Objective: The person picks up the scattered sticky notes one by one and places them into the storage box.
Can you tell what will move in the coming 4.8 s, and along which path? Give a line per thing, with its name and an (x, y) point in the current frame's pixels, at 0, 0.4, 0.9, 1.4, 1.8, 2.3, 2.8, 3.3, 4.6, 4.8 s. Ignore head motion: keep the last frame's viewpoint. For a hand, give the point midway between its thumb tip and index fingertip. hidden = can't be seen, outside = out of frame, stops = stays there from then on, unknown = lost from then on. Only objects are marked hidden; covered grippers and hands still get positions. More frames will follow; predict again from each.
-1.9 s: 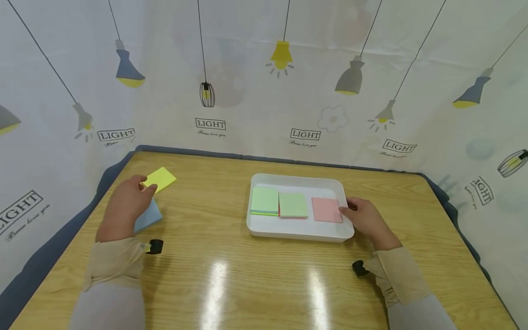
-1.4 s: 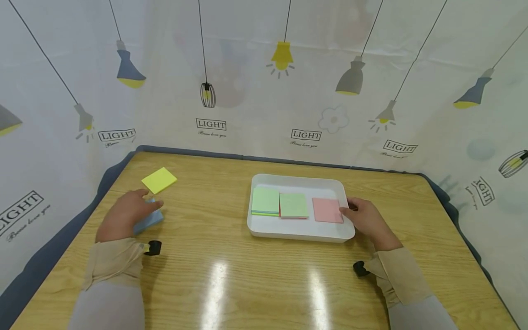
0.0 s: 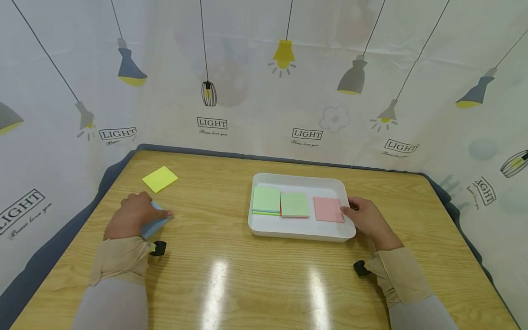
blue sticky note pad: (153, 220) (151, 222) (152, 222) (154, 218) (154, 217) (156, 212) (182, 198) (224, 191) (305, 197) (315, 199)
left hand: (167, 207) (164, 208) (160, 212) (162, 209) (161, 204) (164, 197) (184, 186) (218, 181) (297, 189) (306, 191)

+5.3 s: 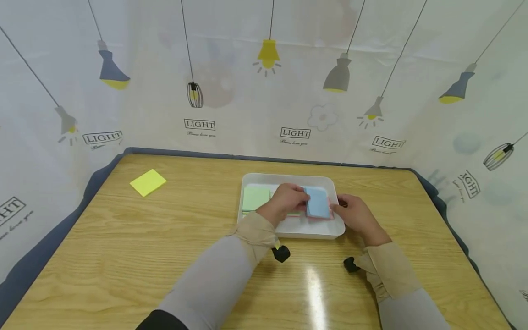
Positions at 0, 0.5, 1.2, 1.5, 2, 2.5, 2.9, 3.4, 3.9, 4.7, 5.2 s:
left hand: (307, 194) (306, 193) (304, 193) (303, 191) (291, 184) (266, 177) (248, 170) (215, 162) (181, 161) (153, 168) (157, 183)

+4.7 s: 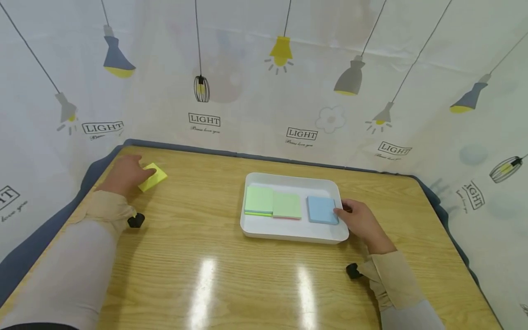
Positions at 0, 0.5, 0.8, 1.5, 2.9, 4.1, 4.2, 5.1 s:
yellow sticky note pad: (149, 177) (150, 177) (150, 177) (151, 178) (170, 165) (274, 193) (279, 195) (289, 203)
left hand: (155, 163) (158, 178) (157, 178) (157, 176) (172, 160) (269, 185) (274, 188) (277, 199)

